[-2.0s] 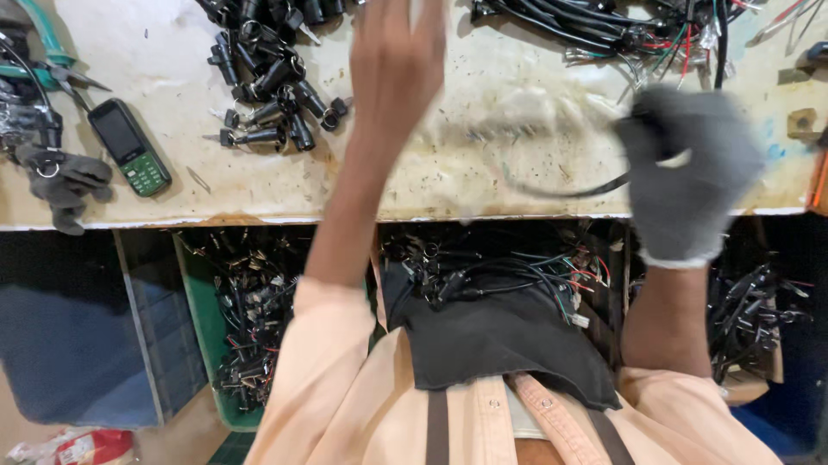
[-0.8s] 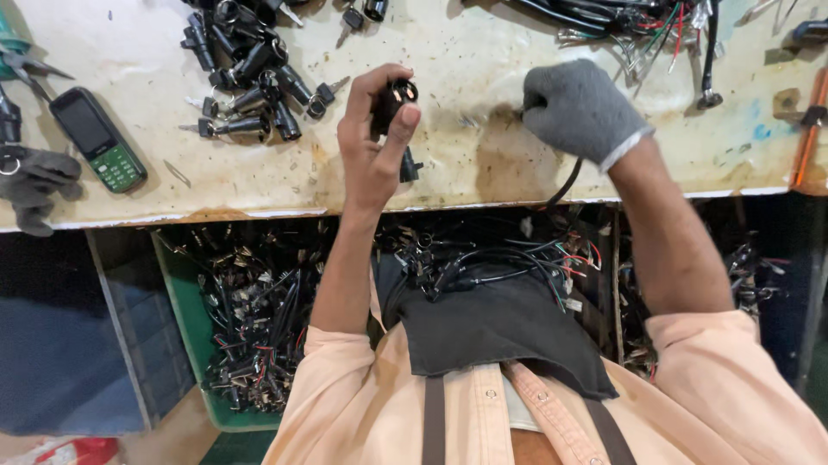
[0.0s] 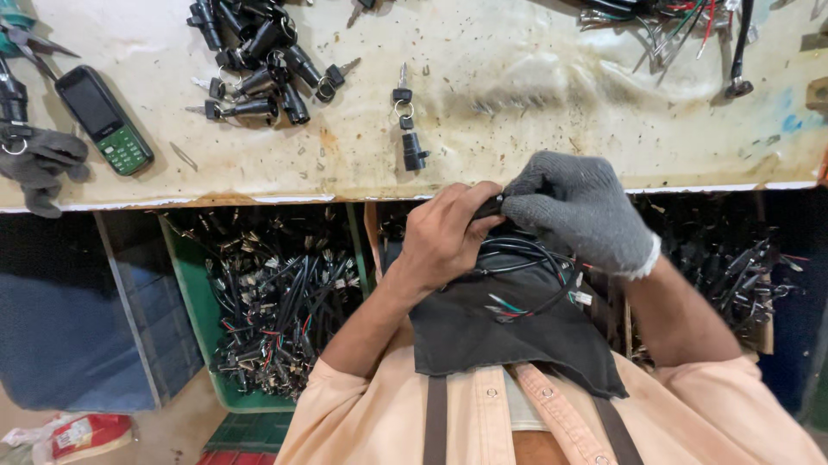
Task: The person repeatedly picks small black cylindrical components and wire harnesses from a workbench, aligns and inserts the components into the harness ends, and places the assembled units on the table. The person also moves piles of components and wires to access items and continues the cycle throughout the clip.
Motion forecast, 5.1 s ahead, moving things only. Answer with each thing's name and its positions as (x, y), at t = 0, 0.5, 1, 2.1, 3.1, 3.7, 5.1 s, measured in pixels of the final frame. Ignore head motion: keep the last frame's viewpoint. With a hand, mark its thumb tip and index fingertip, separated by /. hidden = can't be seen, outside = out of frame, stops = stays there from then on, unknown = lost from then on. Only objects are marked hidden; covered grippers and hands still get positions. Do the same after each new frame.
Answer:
black ignition lock with keys: (481, 209) (456, 248) hidden hidden hidden hidden hidden
black ignition lock with keys: (413, 150) (413, 150) (399, 143) (410, 196) (467, 198) (481, 203) (459, 283)
black wire harness: (559, 269) (556, 268) (531, 253) hidden hidden hidden hidden
black wire harness: hidden hidden outside (741, 197) (541, 276) (547, 257) (521, 265)
left hand: (497, 219)/(491, 186) (473, 261)/(470, 240) (396, 173)/(427, 145) (414, 192)/(423, 185) (479, 207)/(473, 174) (487, 214)/(482, 180) (465, 168)/(462, 141)
right hand: (516, 206)/(518, 206) (534, 242)/(527, 221) (644, 25)/(637, 10) outside (501, 198)/(503, 191) (512, 211)/(508, 192) (603, 16)/(600, 11)

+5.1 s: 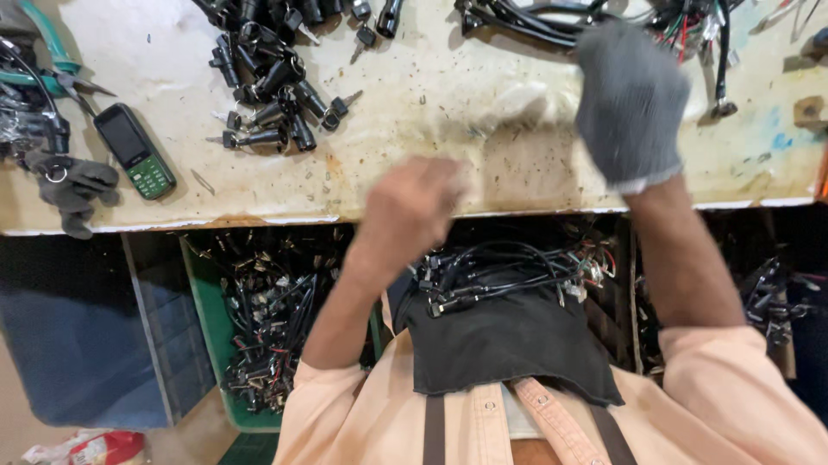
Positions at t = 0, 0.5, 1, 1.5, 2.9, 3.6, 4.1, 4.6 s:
black ignition lock with keys: (389, 17) (382, 47) (442, 170) (423, 194) (471, 227) (501, 265) hidden hidden
black ignition lock with keys: hidden (364, 33) (364, 33) (364, 33) (364, 33) (364, 33) (364, 33) (385, 104)
black wire harness: hidden hidden (669, 25) (567, 292) (550, 283) (596, 301) (540, 263) hidden
black wire harness: hidden (482, 119) (473, 122) (473, 122) (473, 122) (473, 122) (472, 126) (566, 245)
left hand: (462, 190)/(458, 165) (379, 65)/(367, 41) (462, 179)/(434, 149) (444, 196)/(445, 185) (485, 238)/(473, 209) (509, 288)/(510, 252) (503, 302)/(489, 283) unknown
right hand: (589, 47)/(586, 44) (540, 141)/(538, 124) (630, 64)/(658, 50) (542, 193)/(534, 160) (495, 237)/(501, 225) (518, 275)/(528, 268) (524, 86)/(551, 65) (559, 162)/(567, 125)

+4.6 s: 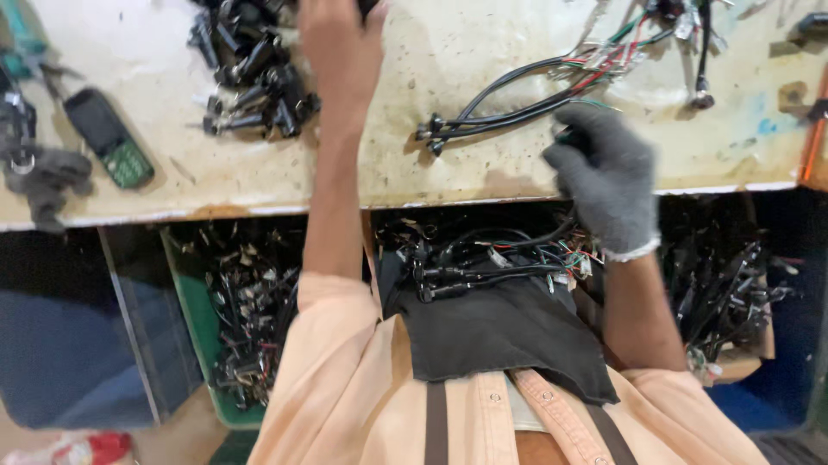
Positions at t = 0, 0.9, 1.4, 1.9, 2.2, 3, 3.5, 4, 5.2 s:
black ignition lock with keys: (374, 87) (413, 205) (472, 212) (478, 216) (495, 196) (494, 234) (457, 251) hidden hidden
black ignition lock with keys: hidden hidden hidden hidden hidden hidden hidden (277, 94) (451, 218)
black wire harness: (559, 232) (482, 308) (489, 275) (538, 308) (545, 271) (596, 274) (522, 246) (500, 236) hidden
black wire harness: (507, 121) (507, 121) (507, 121) (507, 121) (507, 121) (507, 121) (507, 121) (582, 63) (618, 168)
black wire harness: (517, 114) (517, 114) (517, 114) (517, 114) (517, 114) (517, 114) (517, 114) (565, 48) (482, 148)
right hand: (552, 149)/(560, 110) (519, 216)/(509, 206) (499, 219)/(504, 209) (500, 212)/(505, 220) (503, 200)/(506, 198) (517, 236)/(518, 225) (478, 200)/(480, 175) (551, 98)/(586, 52) (478, 250)/(474, 236)

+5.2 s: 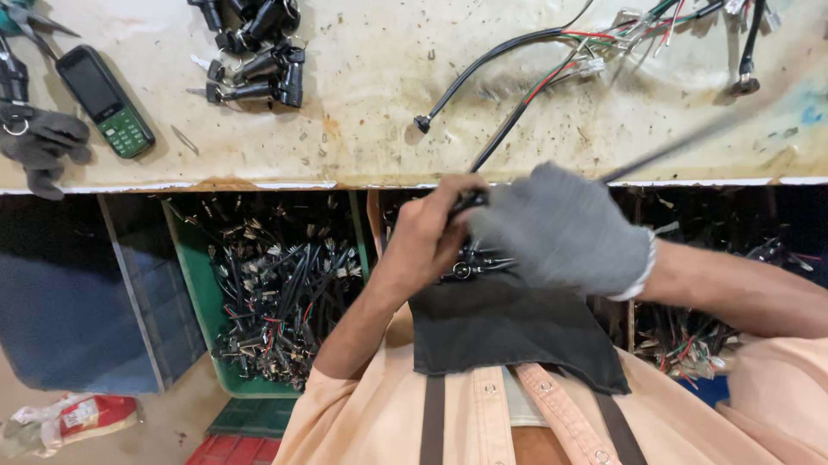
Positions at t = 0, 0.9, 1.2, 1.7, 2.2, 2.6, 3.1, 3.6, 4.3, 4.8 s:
black ignition lock with keys: (468, 200) (480, 238) (476, 236) (476, 236) (476, 236) hidden hidden hidden hidden hidden
black ignition lock with keys: (292, 78) (292, 78) (292, 78) (298, 109) (464, 196) (487, 214) (481, 271) (459, 276) hidden hidden
black ignition lock with keys: (251, 90) (251, 90) (251, 90) (251, 90) (251, 90) (251, 90) (251, 90) (252, 94) (486, 212) (498, 238)
black wire harness: (660, 152) (531, 255) (542, 272) (542, 272) hidden hidden hidden hidden hidden hidden
black wire harness: (511, 119) (511, 119) (509, 128) (585, 163) (561, 194) (578, 207) (538, 272) (531, 267) hidden hidden
black wire harness: (489, 56) (489, 56) (489, 56) (489, 56) (489, 56) (489, 56) (489, 56) (592, 123) (656, 179) (596, 240)
left hand: (486, 210)/(481, 178) (497, 295)/(519, 276) (474, 289)/(468, 284) (324, 108)/(284, 88) (490, 209)/(483, 172) (499, 228)/(500, 187) (502, 300)/(505, 274) (284, 110)/(264, 78) (499, 227)/(499, 191) (497, 266)/(499, 242)
right hand: (495, 235)/(492, 220) (545, 249)/(536, 232) (473, 180)/(466, 176) (522, 152)/(522, 135) (521, 181)/(517, 165) (515, 226)/(531, 222) (517, 247)/(521, 233) (543, 140)/(536, 131) (508, 230)/(521, 220) (520, 250)/(525, 228)

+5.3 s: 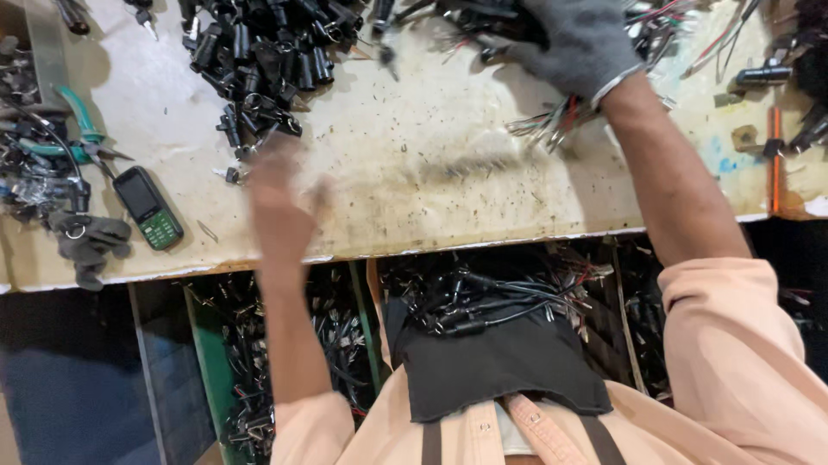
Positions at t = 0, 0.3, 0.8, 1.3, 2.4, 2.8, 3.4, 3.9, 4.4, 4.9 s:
black ignition lock with keys: (274, 155) (277, 148) (355, 211) (368, 238) (453, 250) (462, 258) (467, 277) (366, 194) (349, 199) (402, 247)
black ignition lock with keys: hidden (304, 125) (363, 168) stops
black wire harness: hidden hidden (464, 204) (476, 184) (535, 268) (529, 279) (534, 298) (470, 226) (465, 233) (492, 244)
bunch of black wire harnesses: (530, 19) (515, 110) (532, 81) stops
left hand: (334, 182)/(303, 151) (295, 136)/(261, 116) (372, 211)/(352, 195) (390, 227)/(362, 210) (468, 267)/(457, 231) (472, 272)/(467, 238) (478, 289)/(482, 258) (397, 210)/(386, 181) (375, 205)/(340, 186) (414, 243)/(417, 238)
right hand: (504, 72)/(515, 17) (477, 147)/(490, 99) (494, 197)/(491, 188) (411, 192)/(403, 179) (487, 253)/(489, 252) (484, 253)/(490, 267) (483, 263)/(499, 288) (561, 82)/(565, 55) (538, 199)/(542, 177) (544, 187)/(546, 181)

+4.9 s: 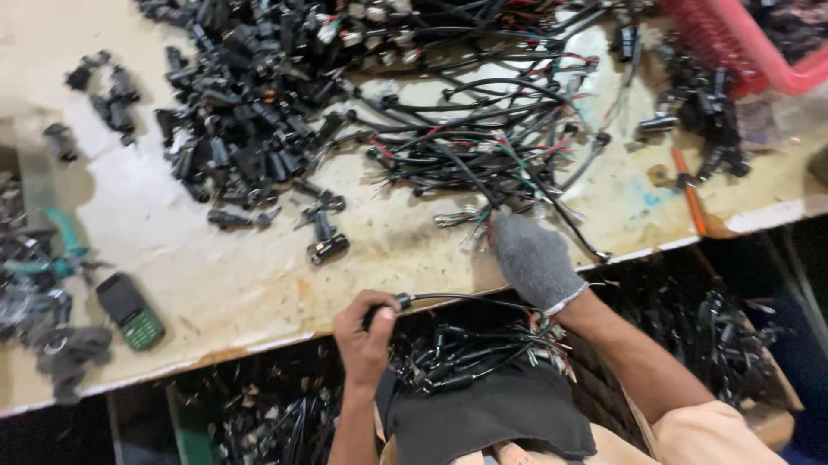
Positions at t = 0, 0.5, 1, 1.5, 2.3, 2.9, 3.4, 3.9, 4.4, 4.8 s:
black ignition lock with keys: (378, 314) (426, 306) (438, 310) (446, 307) (424, 278) (455, 343) (407, 352) hidden hidden hidden
black wire harness: (466, 298) (445, 226) (452, 229) (457, 232) (442, 212) (550, 301) (460, 329) (460, 329) (460, 329) hidden
black wire harness: hidden hidden hidden hidden hidden hidden hidden (480, 144) (473, 148) (430, 244)
left hand: (388, 309)/(391, 303) (437, 309)/(441, 300) (453, 318)/(452, 305) (455, 313)/(442, 293) (442, 283)/(428, 255) (465, 377)/(489, 354) (200, 299)/(159, 299) (179, 304)/(141, 305) (331, 254)/(312, 242) (341, 263)/(325, 241)
right hand: (501, 240)/(502, 234) (463, 319)/(456, 316) (460, 318)/(461, 312) (464, 304)/(463, 292) (462, 237)/(463, 243) (487, 124)/(489, 123) (494, 128)/(490, 130) (496, 133)/(492, 125) (485, 151)/(484, 149) (427, 241)/(426, 233)

